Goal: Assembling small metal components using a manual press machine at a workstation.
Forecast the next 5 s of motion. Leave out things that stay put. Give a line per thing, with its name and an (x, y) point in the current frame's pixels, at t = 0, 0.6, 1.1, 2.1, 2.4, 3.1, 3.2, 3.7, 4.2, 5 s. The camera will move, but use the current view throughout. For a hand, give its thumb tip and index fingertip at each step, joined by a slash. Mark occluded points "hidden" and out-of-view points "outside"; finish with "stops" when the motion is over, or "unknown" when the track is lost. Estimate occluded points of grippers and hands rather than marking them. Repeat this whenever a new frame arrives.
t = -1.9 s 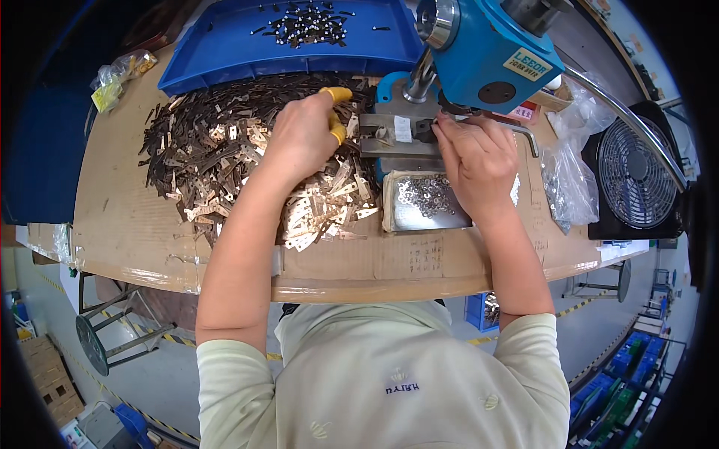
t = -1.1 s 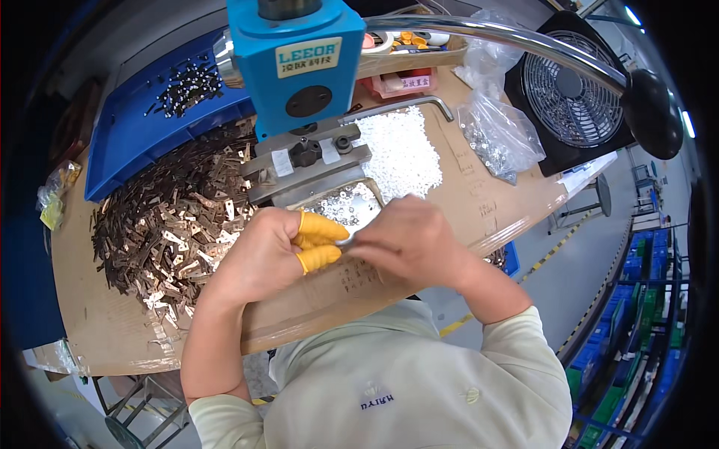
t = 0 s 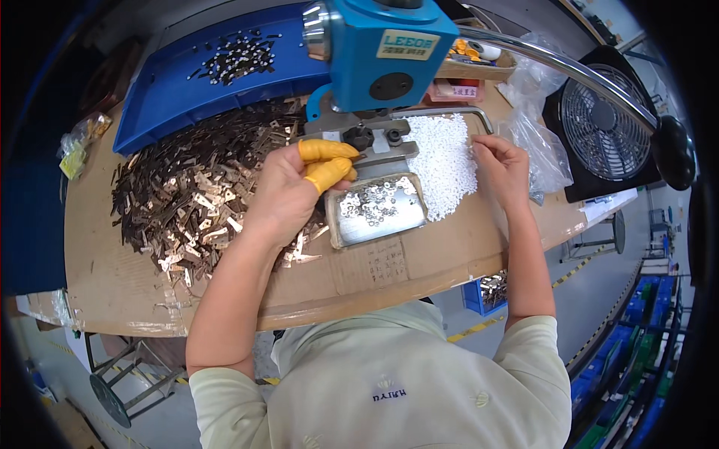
chrome press lever with black knob: (586, 76) (586, 76) (586, 76) (486, 150) (583, 72) stops
small copper strip: (358, 158) (362, 163) (369, 168) (356, 126) (260, 44) hidden hidden hidden hidden hidden
small copper strip: hidden hidden hidden hidden hidden hidden hidden (353, 179) (371, 164) (370, 165)
left hand: (345, 166)/(350, 151) (358, 175)/(353, 140) (355, 165)/(352, 129) (345, 123)/(334, 102) (261, 95)/(232, 60) (262, 151)/(264, 126) (274, 142)/(275, 117) (344, 188)/(350, 170) (354, 181)/(347, 142) (363, 174)/(346, 131)
right hand: (476, 150)/(474, 145) (382, 165)/(378, 159) (390, 173)/(385, 164) (527, 254)/(522, 232) (414, 223)/(414, 212) (373, 134)/(372, 128) (379, 128)/(375, 126) (483, 156)/(482, 151) (396, 165)/(392, 160) (388, 176)/(385, 166)

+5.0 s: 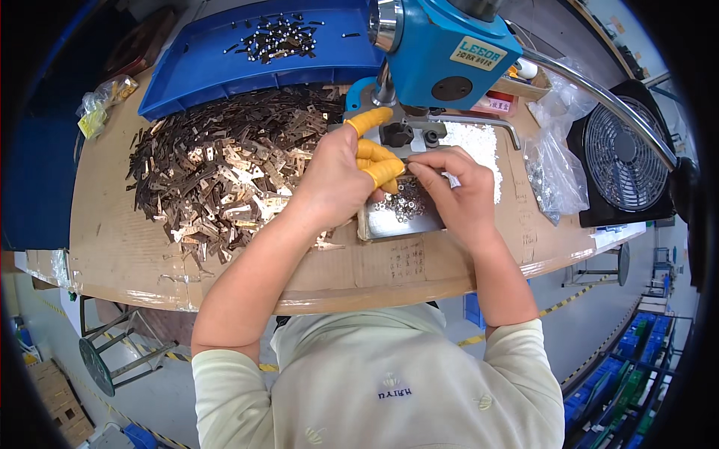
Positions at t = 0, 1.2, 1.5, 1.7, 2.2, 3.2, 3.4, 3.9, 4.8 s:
small copper strip: (403, 162) (333, 43) hidden hidden hidden hidden hidden hidden hidden
small copper strip: hidden hidden hidden hidden hidden hidden (383, 143) (383, 151) (399, 153)
left hand: (398, 169)/(383, 126) (329, 73)/(303, 35) (300, 148)/(303, 117) (297, 153)/(299, 129) (312, 128)/(308, 103) (381, 165)/(385, 145) (382, 159)/(384, 133) (379, 162)/(384, 144) (386, 169)/(374, 121)
right hand: (419, 176)/(418, 165) (443, 230)/(453, 207) (442, 231)/(441, 222) (442, 217)/(441, 211) (412, 126)/(412, 125) (503, 162)/(501, 158) (500, 158)/(498, 155) (504, 161)/(504, 160) (419, 166)/(418, 158)

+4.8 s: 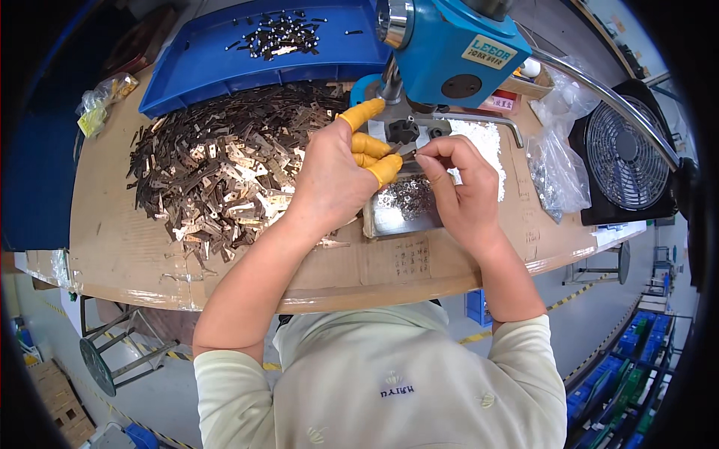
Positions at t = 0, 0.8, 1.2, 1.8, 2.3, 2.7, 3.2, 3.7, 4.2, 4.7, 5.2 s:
chrome press lever with black knob: (622, 107) (622, 107) (618, 100) (528, 160) (623, 107) stops
small copper strip: (403, 150) (406, 129) (398, 119) (397, 120) hidden hidden hidden hidden hidden hidden hidden
small copper strip: hidden hidden hidden hidden hidden hidden hidden hidden hidden (384, 155) (403, 156)
left hand: (390, 167)/(378, 118) (397, 126)/(375, 94) (382, 107)/(369, 79) (387, 109)/(383, 96) (326, 92)/(329, 82) (344, 114)/(341, 105) (349, 121)/(345, 111) (356, 123)/(353, 112) (363, 135)/(364, 122) (373, 160)/(376, 148) (393, 169)/(395, 151)
right hand: (423, 163)/(423, 155) (463, 159)/(469, 148) unknown

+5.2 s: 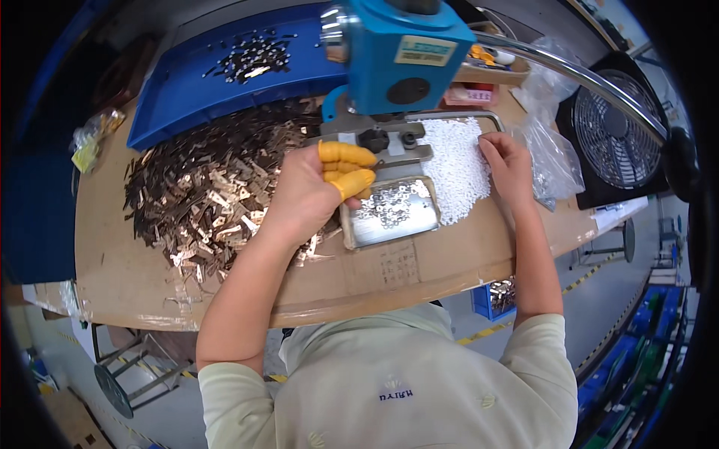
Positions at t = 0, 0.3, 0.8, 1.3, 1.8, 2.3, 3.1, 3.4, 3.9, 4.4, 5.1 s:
chrome press lever with black knob: (600, 83) (600, 83) (600, 83) (555, 123) (589, 71) stops
small copper strip: (375, 164) (379, 164) (373, 157) (364, 130) hidden hidden hidden hidden hidden hidden hidden
small copper strip: hidden hidden hidden hidden hidden hidden hidden hidden hidden (338, 160) (359, 168)
left hand: (366, 179)/(367, 160) (369, 178)/(362, 143) (363, 147)/(351, 116) (357, 112)/(347, 96) (299, 85)/(266, 57) (279, 170)/(283, 147) (306, 145)/(303, 121) (321, 153)/(319, 128) (322, 152)/(321, 128) (325, 146)/(319, 122) (348, 156)/(342, 127)
right hand: (478, 145)/(475, 139) (395, 163)/(390, 159) (403, 170)/(400, 162) (635, 264)/(665, 217) (424, 234)/(430, 210) (426, 231)/(428, 219) (427, 197)/(426, 194) (431, 207)/(428, 201) (431, 217)/(431, 212) (384, 139)/(386, 130) (371, 183)/(376, 169)

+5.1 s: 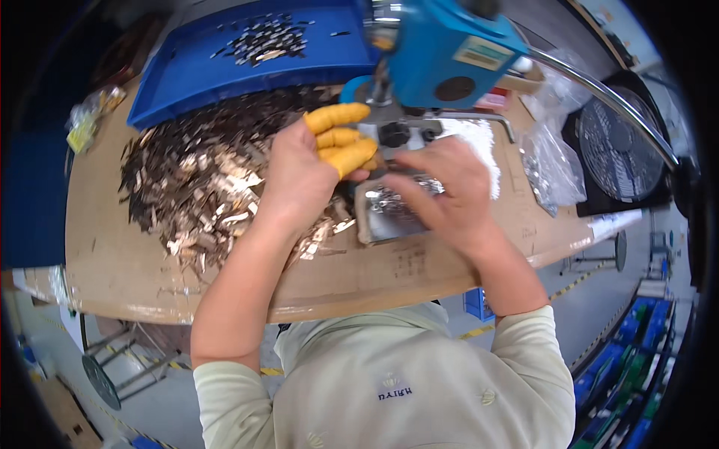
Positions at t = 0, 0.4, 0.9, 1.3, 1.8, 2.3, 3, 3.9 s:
chrome press lever with black knob: (620, 103) (620, 103) (620, 103) (620, 103) (620, 103) (581, 137) (614, 96) (614, 96)
small copper strip: (379, 162) (382, 166) (386, 171) (396, 161) (400, 157) (384, 124) hidden hidden
left hand: (370, 149)/(364, 118) (391, 227)/(398, 209) (379, 184)/(382, 166) (383, 172)/(377, 137) (386, 154)/(375, 119) (377, 106)/(365, 84) (291, 129)/(284, 87) (350, 162)/(352, 135)
right hand: (392, 178)/(397, 164) (443, 199)/(442, 187) (491, 142)/(491, 139) (424, 161)/(421, 155) (421, 168)/(422, 158) (662, 288)/(660, 242) (437, 224)/(437, 217) (422, 164)/(425, 164)

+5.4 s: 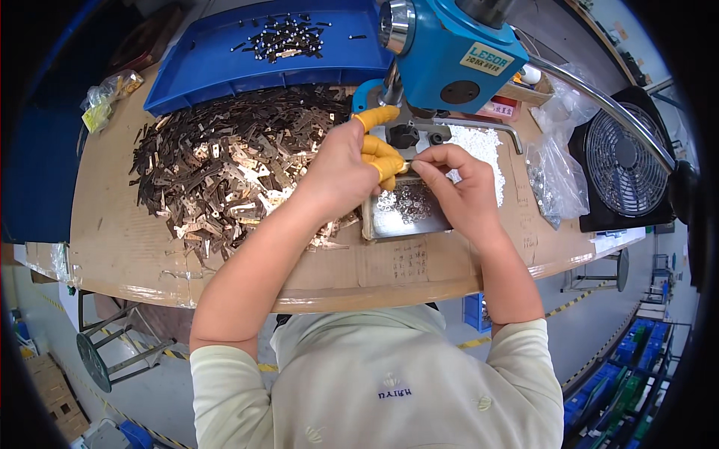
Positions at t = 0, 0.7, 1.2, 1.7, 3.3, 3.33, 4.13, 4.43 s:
chrome press lever with black knob: (621, 110) (562, 161) (620, 115) stops
small copper strip: (404, 166) (400, 126) hidden hidden hidden hidden hidden hidden
small copper strip: hidden hidden hidden hidden hidden hidden (410, 163) (395, 125)
left hand: (393, 167)/(390, 125) (399, 107)/(388, 89) (313, 97)/(296, 50) (295, 149)/(301, 132) (388, 171)/(394, 151) (389, 171)/(394, 149) (397, 153)/(390, 117) (394, 112)/(381, 89)
right hand: (424, 175)/(422, 162) (597, 283)/(604, 264) (445, 220)/(454, 202) (429, 146)/(426, 147) (503, 150)/(501, 149) (502, 150)/(500, 148) (434, 173)/(433, 167) (598, 157)/(615, 129)

